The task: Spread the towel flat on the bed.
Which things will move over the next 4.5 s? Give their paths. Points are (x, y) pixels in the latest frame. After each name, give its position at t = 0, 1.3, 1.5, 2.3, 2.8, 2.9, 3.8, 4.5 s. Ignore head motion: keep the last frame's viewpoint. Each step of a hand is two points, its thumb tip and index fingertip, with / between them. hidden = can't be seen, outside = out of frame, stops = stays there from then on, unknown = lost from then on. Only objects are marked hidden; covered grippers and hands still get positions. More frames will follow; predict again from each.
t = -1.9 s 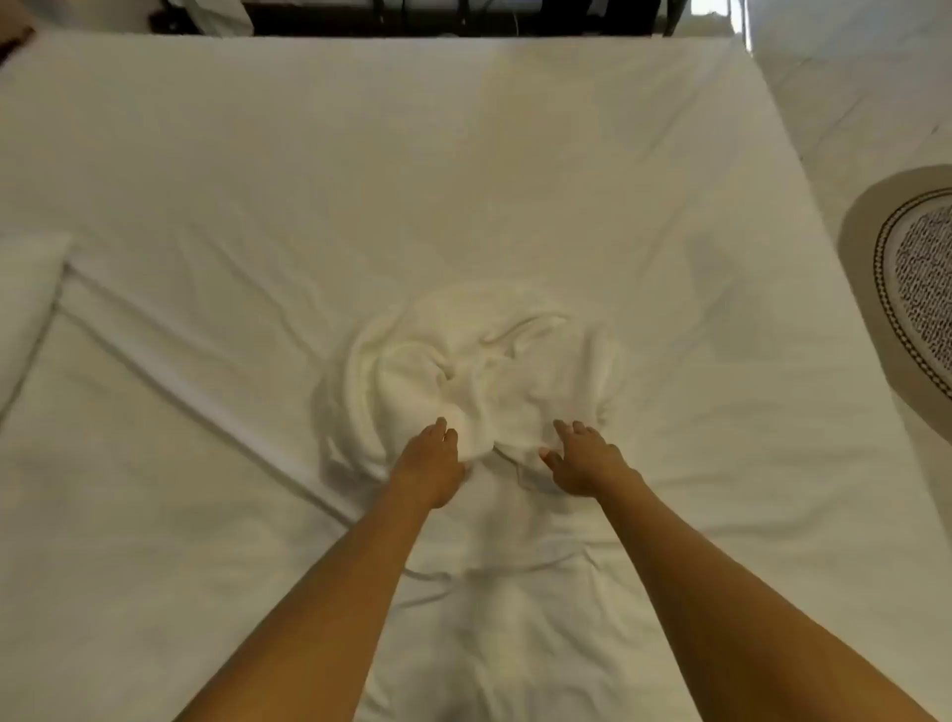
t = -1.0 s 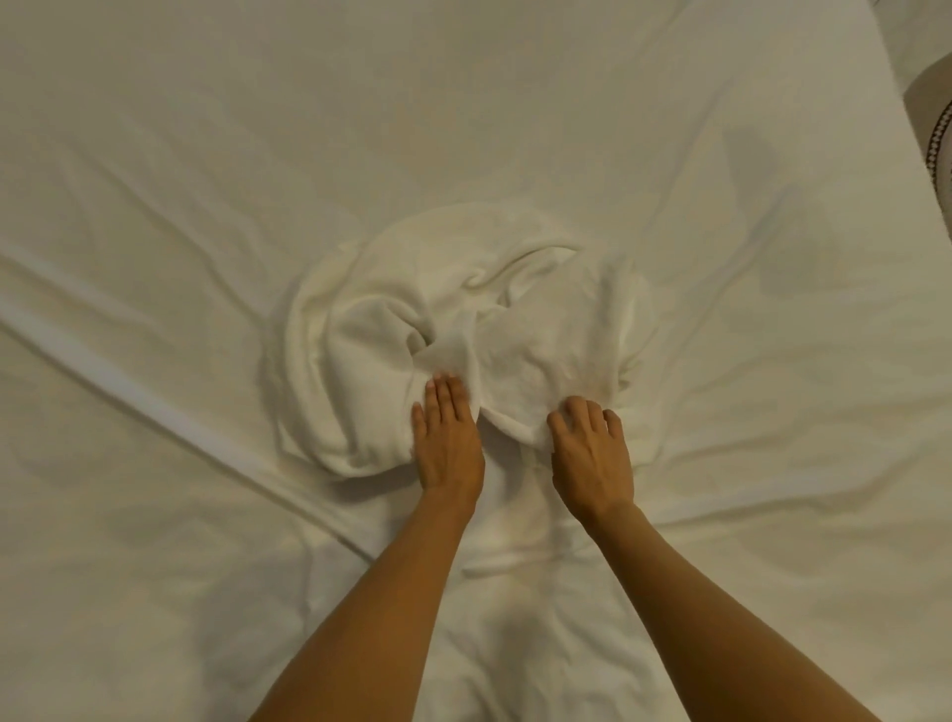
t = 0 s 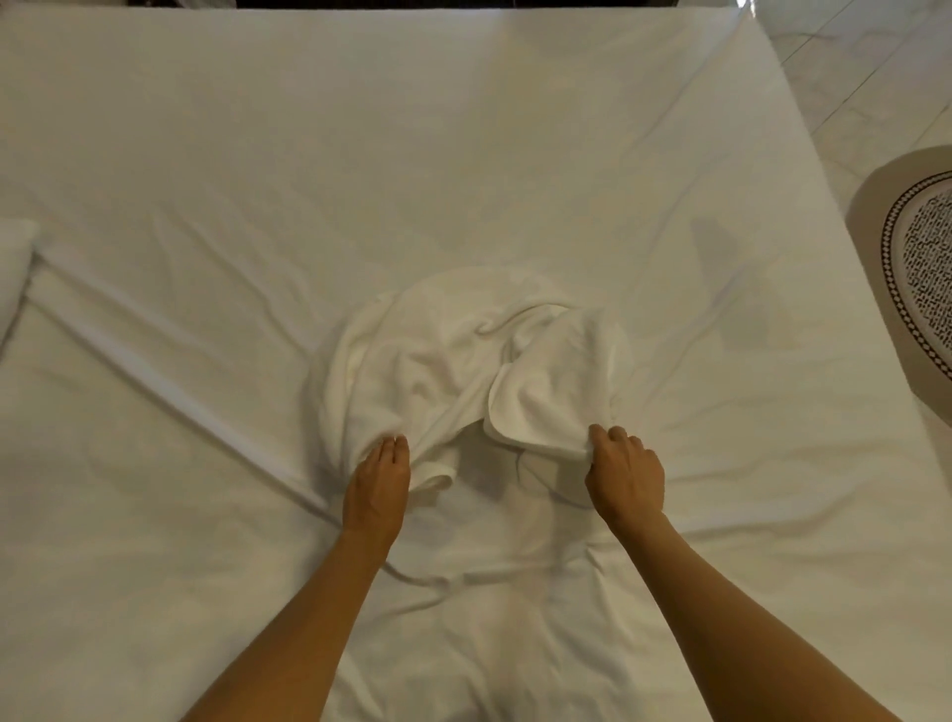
white towel: (470, 375) (488, 375) (484, 365) outside (491, 63) (497, 182) (491, 373) (491, 374)
left hand: (379, 529)/(389, 472) (370, 416)/(375, 409) (387, 355)/(381, 339) unknown
right hand: (617, 462)/(601, 443) (641, 422)/(633, 418) (625, 374)/(603, 379) unknown

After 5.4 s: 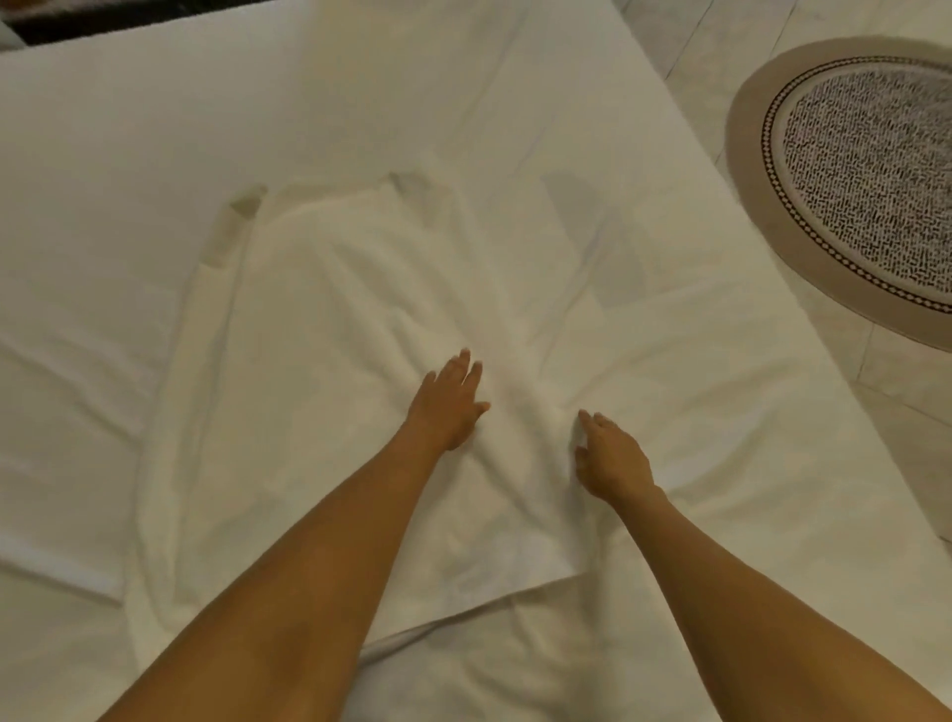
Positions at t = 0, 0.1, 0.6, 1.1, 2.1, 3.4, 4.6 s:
white towel: (350, 395) (351, 388) (374, 389) (425, 359) (512, 365) (422, 401) (535, 340)
left hand: (486, 396)/(476, 354) (516, 390)/(508, 347) (571, 412)/(575, 384) (545, 321)/(546, 331) (571, 265)/(583, 257) (429, 310)/(426, 304) (612, 187)/(595, 138)
right hand: (583, 445)/(584, 414) (585, 445)/(583, 425) (623, 444)/(622, 456) (736, 460)/(737, 472) (717, 451)/(719, 437) (703, 444)/(693, 434) (725, 402)/(748, 379)

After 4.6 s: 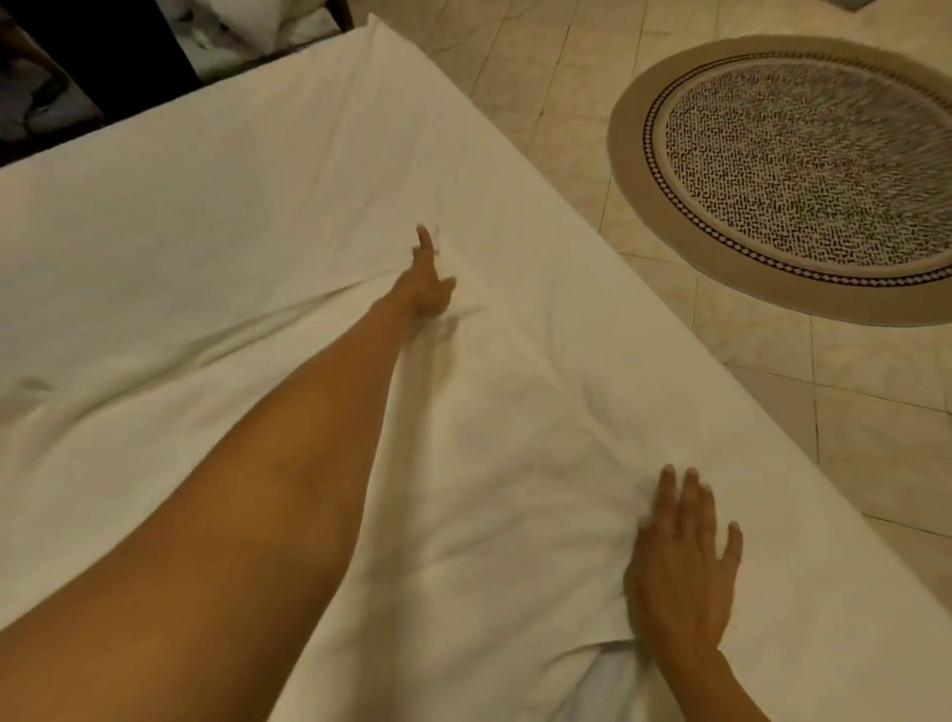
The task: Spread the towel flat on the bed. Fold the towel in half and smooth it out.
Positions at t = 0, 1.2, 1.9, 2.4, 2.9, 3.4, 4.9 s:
white towel: (409, 491) (286, 582) (242, 637) (216, 692) (209, 684) (234, 643) (215, 651)
left hand: (456, 282)/(422, 229) (269, 687)/(250, 625) outside outside outside (19, 611)/(61, 557) (65, 491)/(85, 487)
right hand: (656, 526)/(677, 485) (471, 707)/(476, 628) outside outside outside outside outside

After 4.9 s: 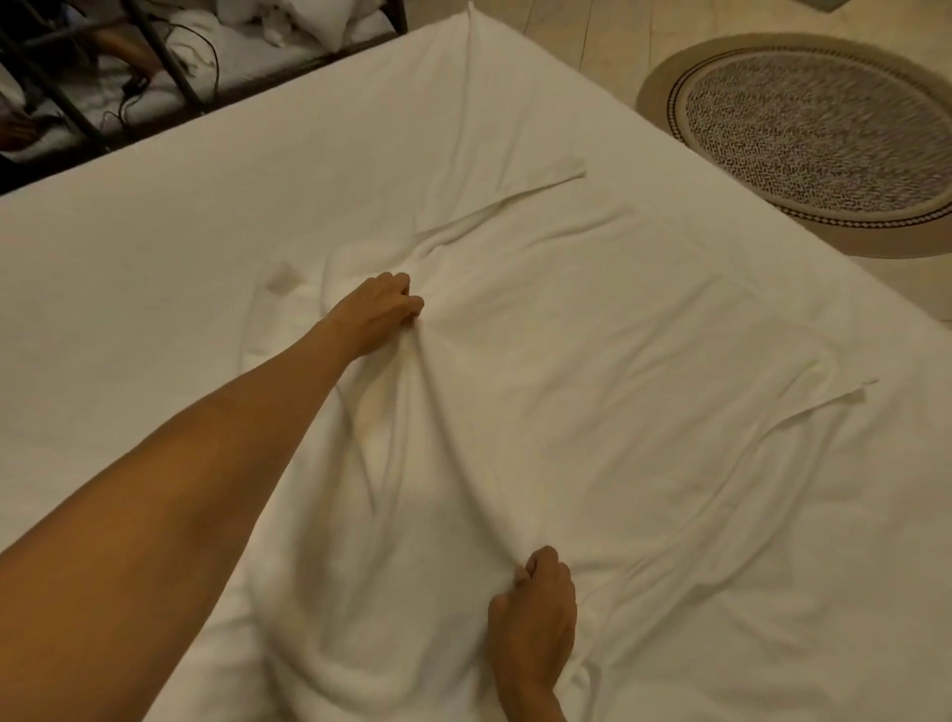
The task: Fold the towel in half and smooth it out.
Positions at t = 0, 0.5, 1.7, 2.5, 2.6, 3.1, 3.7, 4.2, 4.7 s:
white towel: (513, 424) (517, 427) (472, 379) outside outside hidden (260, 245) outside outside
left hand: (401, 307)/(404, 310) (408, 314)/(426, 305) (63, 95)/(103, 104) unknown
right hand: (514, 600)/(522, 582) (518, 558)/(548, 552) (734, 233)/(741, 245) unknown

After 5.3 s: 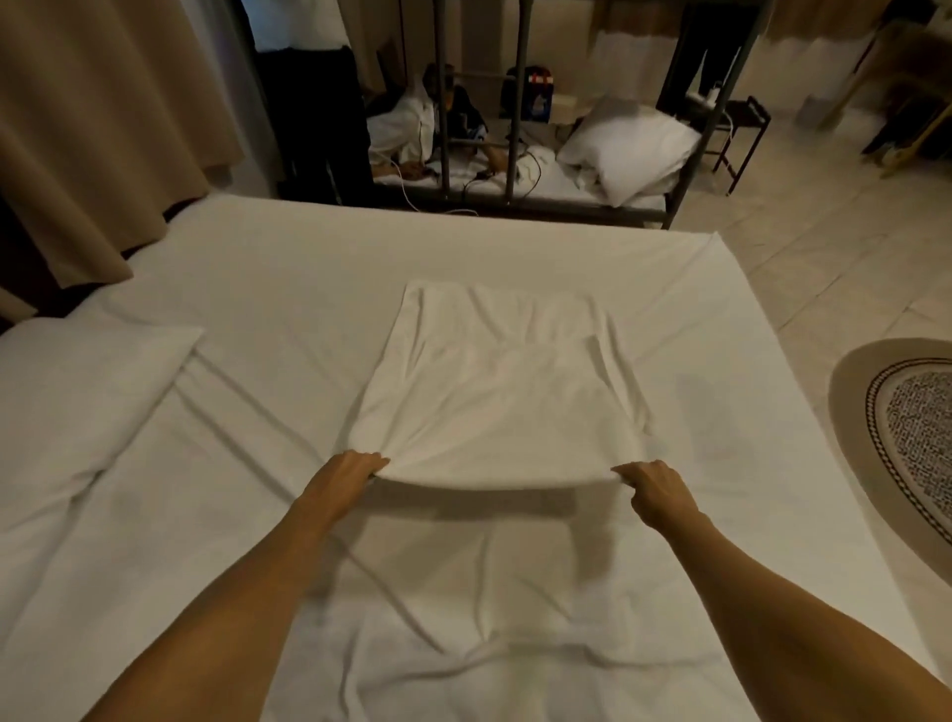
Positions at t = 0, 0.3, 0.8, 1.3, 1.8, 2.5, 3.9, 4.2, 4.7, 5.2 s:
white towel: (503, 395) (499, 444) (490, 547) (488, 538) (496, 531) (496, 531) (505, 461) (508, 442) (511, 491) (511, 491)
left hand: (371, 472)/(383, 461) (351, 562)/(377, 544) outside (354, 690)/(349, 646) (367, 681)/(357, 631) (413, 491)/(397, 465) (391, 337)/(364, 324) (403, 300)/(379, 291) (445, 374)/(432, 354) (450, 425)/(436, 403)
right hand: (648, 489)/(613, 466) (659, 568)/(618, 544) outside/(604, 708) outside/(599, 699) (590, 713)/(604, 675) (594, 497)/(613, 471) (639, 383)/(640, 384) (643, 338)/(635, 338) (573, 384)/(586, 369) (569, 432)/(579, 415)

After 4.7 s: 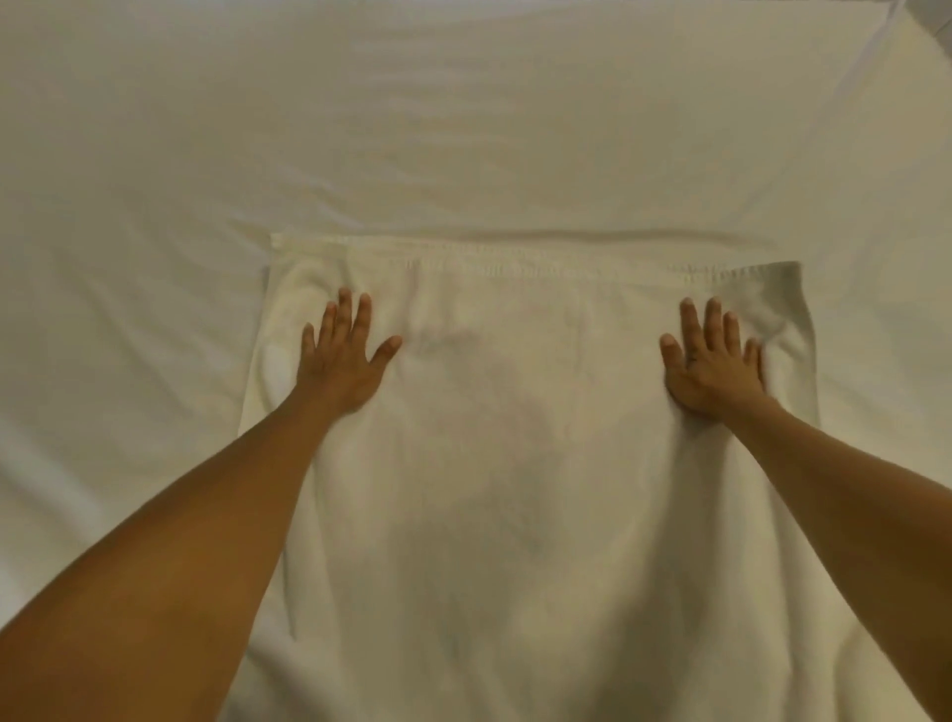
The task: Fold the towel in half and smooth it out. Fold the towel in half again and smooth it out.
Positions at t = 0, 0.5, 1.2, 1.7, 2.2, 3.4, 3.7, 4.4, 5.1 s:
white towel: (535, 499) (535, 499) (535, 499) (522, 497) (530, 496) (526, 495) (531, 494) (515, 476) (530, 473)
left hand: (394, 339)/(364, 295) (409, 468)/(376, 415) outside outside outside outside outside outside outside
right hand: (664, 342)/(687, 305) (675, 469)/(689, 421) outside outside outside outside outside outside outside

